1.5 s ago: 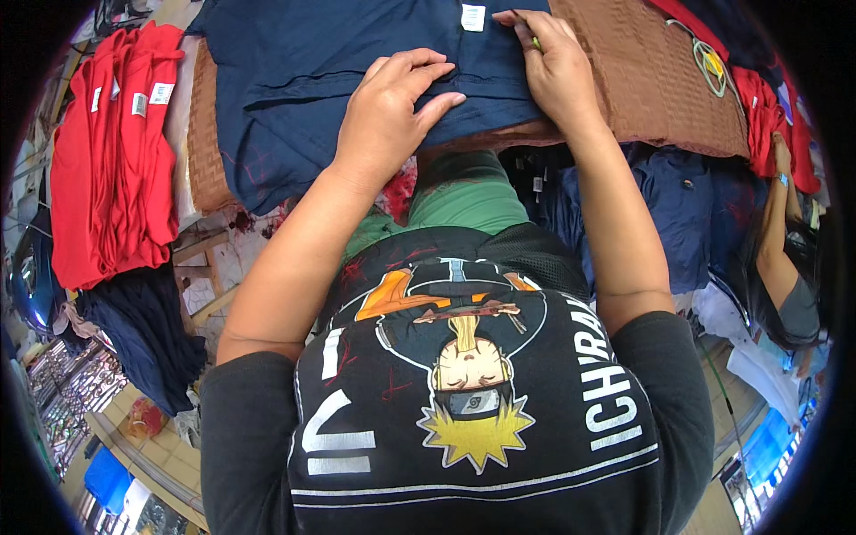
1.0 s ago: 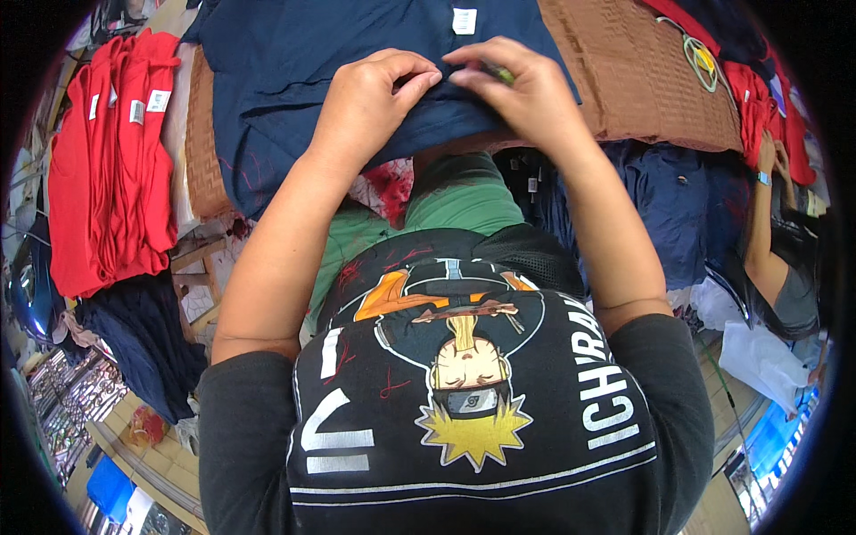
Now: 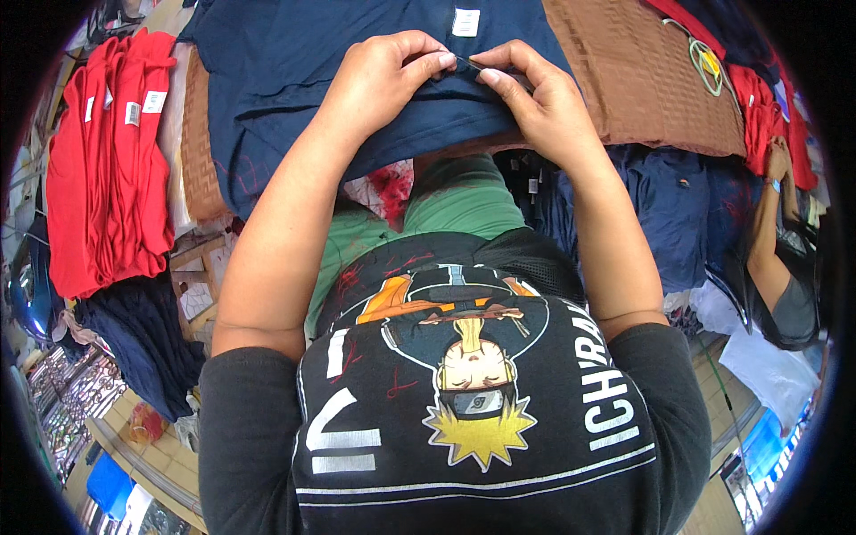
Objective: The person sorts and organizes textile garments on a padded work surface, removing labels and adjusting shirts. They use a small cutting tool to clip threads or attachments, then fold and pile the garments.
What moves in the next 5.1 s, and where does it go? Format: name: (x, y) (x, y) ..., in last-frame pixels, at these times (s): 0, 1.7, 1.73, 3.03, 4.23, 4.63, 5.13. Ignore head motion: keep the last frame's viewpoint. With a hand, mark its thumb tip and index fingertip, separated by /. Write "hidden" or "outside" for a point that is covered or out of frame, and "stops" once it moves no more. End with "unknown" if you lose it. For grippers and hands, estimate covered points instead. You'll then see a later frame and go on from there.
navy blue T-shirt: (348, 40) (378, 15) (382, 17) (368, 24) (366, 23) (367, 22) (372, 63)
yellow-green thread snips: (484, 70) (506, 99) (511, 104) (492, 49) (469, 61) (475, 56) (524, 30)
left hand: (446, 60)/(441, 57) (416, 135)/(407, 118) (411, 139)/(403, 122) (443, 61)/(435, 44) (435, 35)/(428, 33) (434, 31)/(430, 35) (265, 176)/(279, 156)
right hand: (482, 76)/(482, 61) (487, 109)/(482, 81) (494, 112)/(484, 82) (480, 51)/(479, 32) (474, 65)/(469, 51) (477, 62)/(476, 45) (520, 34)/(510, 18)

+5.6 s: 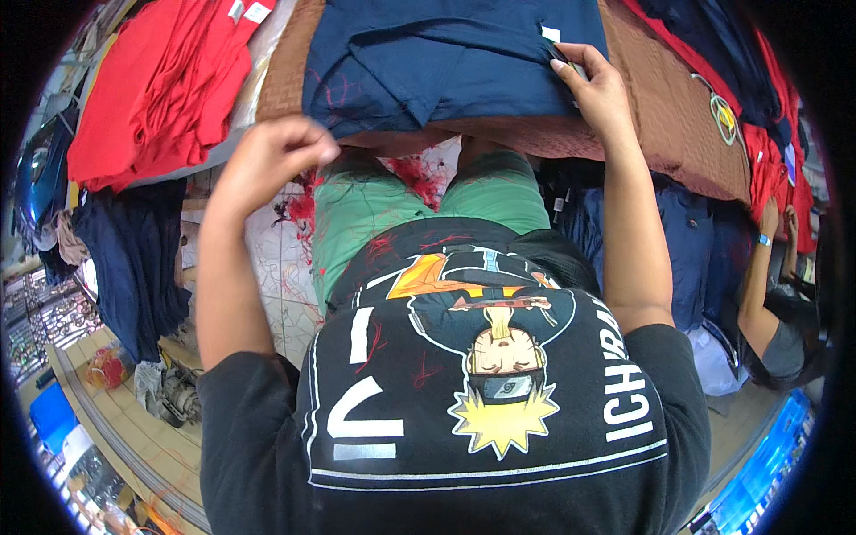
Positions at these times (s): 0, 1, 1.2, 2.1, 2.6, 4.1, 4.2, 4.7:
navy blue T-shirt: (448, 47) (484, 18) (484, 18) (484, 18) (484, 18) (484, 18) (484, 18) (476, 22)
yellow-green thread snips: (564, 59) (716, 126) (697, 195) (698, 110) (694, 79) (694, 79) (694, 79) (684, 63)
left hand: (318, 159)/(313, 157) (288, 187)/(278, 172) (266, 275)/(273, 221) (481, 255)/(508, 219) (531, 124)/(538, 90) (540, 124)/(543, 91) (540, 124)/(544, 92) (526, 97)/(526, 85)
right hand: (550, 61)/(555, 47) (699, 110)/(704, 101) (695, 211)/(679, 179) (671, 60)/(656, 43) (666, 63)/(686, 57) (721, 57)/(732, 50) (720, 58)/(732, 50) (674, 92)/(679, 90)

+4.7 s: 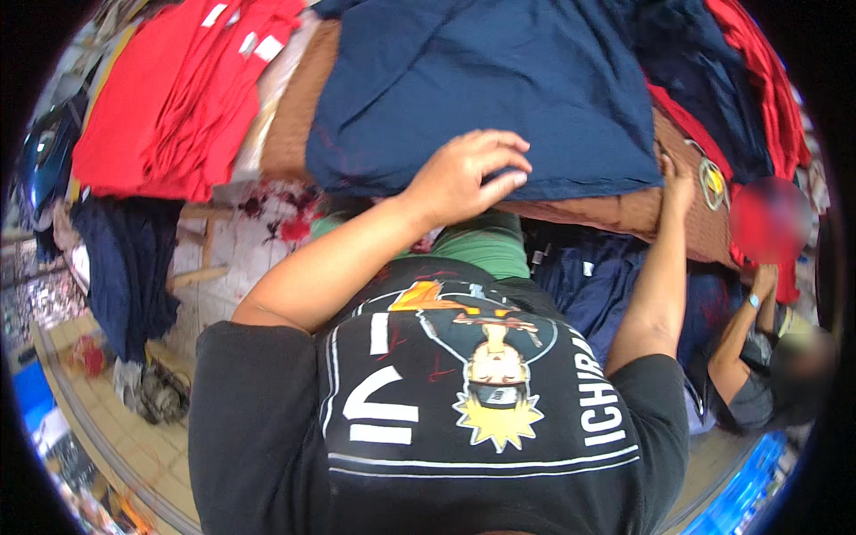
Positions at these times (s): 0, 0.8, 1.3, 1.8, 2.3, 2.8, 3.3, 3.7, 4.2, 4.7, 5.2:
navy blue T-shirt: (481, 74) (501, 68) (496, 72) (496, 72) (496, 72) (496, 72) (496, 72) (496, 72) (496, 72) (496, 72) (505, 90)
yellow-green thread snips: (677, 142) (664, 117) (458, 97) (418, 104) (416, 111) (414, 112) (417, 104) (412, 120) (470, 102) (492, 118) (553, 126)
left hand: (513, 177)/(515, 163) (383, 47)/(372, 37) (342, 141)/(337, 136) (383, 108)/(387, 96) (385, 105)/(385, 93) (389, 103)/(382, 98) (372, 133)/(370, 131) (377, 124)/(375, 118) (409, 175)/(410, 153) (306, 222)/(299, 215) (457, 159)/(457, 140)
right hand: (666, 156)/(671, 153) (643, 100)/(666, 102) (452, 109)/(460, 93) (419, 115)/(421, 103) (421, 123)/(422, 109) (421, 125)/(423, 110) (423, 119)/(426, 102) (421, 133)/(419, 114) (475, 113)/(481, 97) (487, 124)/(494, 109) (537, 129)/(541, 106)

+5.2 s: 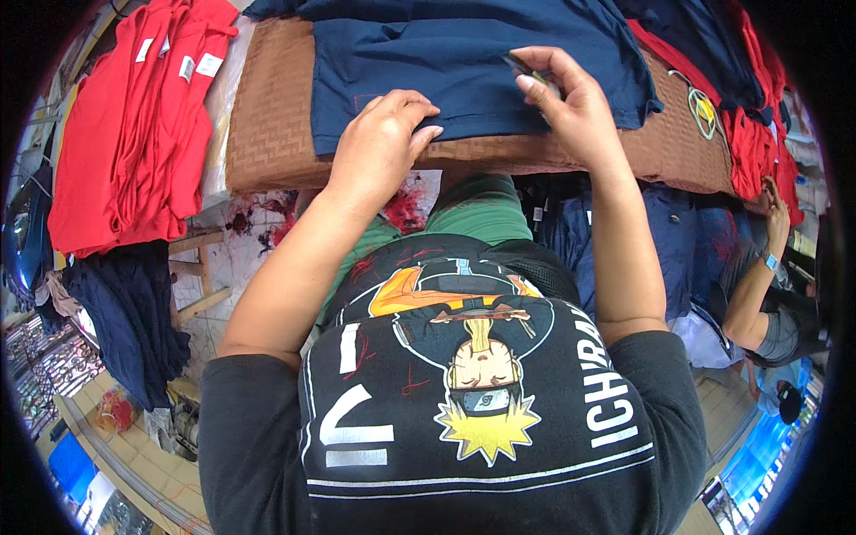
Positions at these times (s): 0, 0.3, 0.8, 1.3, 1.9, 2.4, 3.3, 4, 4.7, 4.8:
navy blue T-shirt: (471, 47) (478, 47) (467, 0) (467, 0) (467, 0) (467, 0) (467, 0) (467, 18) (461, 36) (461, 36)
yellow-green thread snips: (532, 75) (490, 114) (471, 110) (421, 110) (494, 77) (510, 91) hidden (500, 67) (583, 38) (569, 43)
left hand: (434, 131)/(429, 110) (434, 117)/(424, 111) (416, 136)/(405, 150) (341, 126)/(344, 110) (326, 121)/(325, 118) (354, 153)/(349, 145) (279, 115)/(308, 123) (349, 111)/(348, 88) (332, 90)/(327, 70) (373, 99)/(380, 80)
right hand: (514, 82)/(513, 58) (484, 118)/(476, 100) (475, 117)/(468, 98) (422, 119)/(415, 96) (499, 86)/(473, 74) (514, 91)/(481, 42) unknown

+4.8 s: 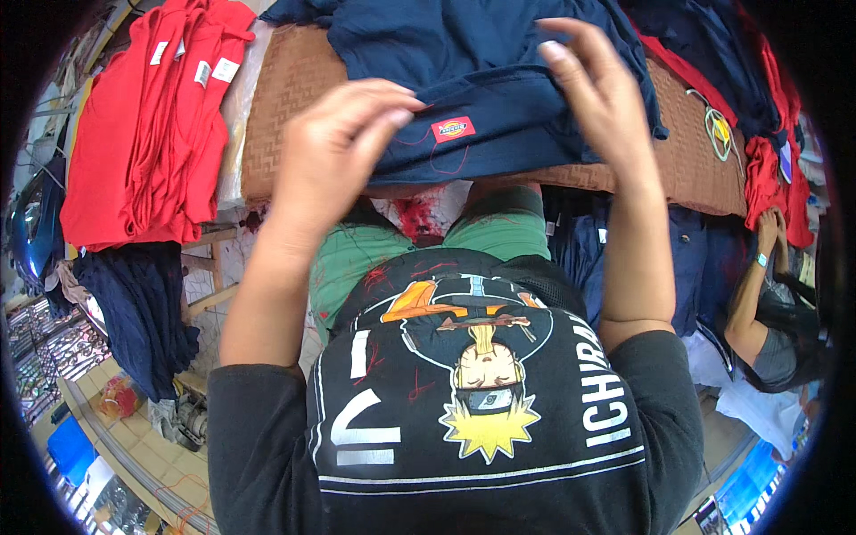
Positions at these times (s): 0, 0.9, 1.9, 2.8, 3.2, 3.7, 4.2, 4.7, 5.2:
navy blue T-shirt: (481, 56) (491, 68) (495, 66) (500, 64) (484, 59) (493, 73) (495, 69) (496, 71) (494, 85)
yellow-green thread snips: (592, 64) (449, 130) (469, 121) (456, 132) (502, 84) (527, 130) (520, 131) (506, 129) (505, 124)
left hand: (391, 116)/(398, 97) (421, 129)/(414, 120) (425, 165)/(433, 141) (419, 122)/(423, 122) (235, 267)/(234, 267) (401, 204)/(400, 192) (436, 140)/(442, 121) (443, 122)/(438, 113) (371, 161)/(384, 208)
right hand: (538, 55)/(544, 35) (457, 131)/(451, 116) (467, 128)/(464, 111) (462, 142)/(456, 126) (492, 91)/(493, 67) (512, 134)/(499, 115) (505, 131)/(498, 112) (489, 142)/(493, 119) (485, 133)/(493, 107)

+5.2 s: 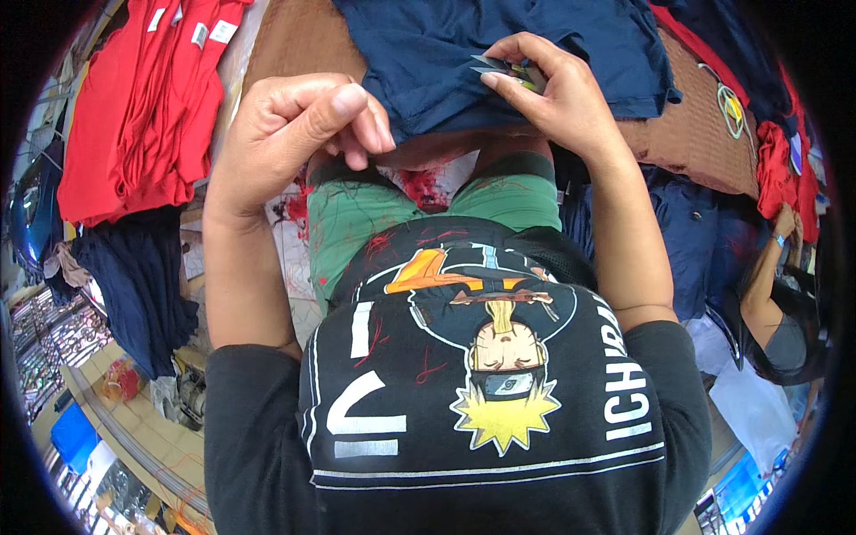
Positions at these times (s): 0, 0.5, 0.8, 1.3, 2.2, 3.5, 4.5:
navy blue T-shirt: (495, 33) (498, 36) (495, 27) (486, 23) (484, 7) outside outside
yellow-green thread snips: (508, 72) (480, 78) (483, 72) (448, 87) (551, 46) hidden hidden
left hand: (362, 92)/(378, 147) (417, 119)/(412, 97) (401, 95)/(398, 88) (405, 82)/(400, 82) (387, 100)/(376, 82) (357, 58)/(360, 48) unknown
right hand: (487, 80)/(495, 56) (464, 83)/(473, 69) (462, 79)/(468, 62) (438, 96)/(439, 79) (533, 44)/(534, 27) outside unknown

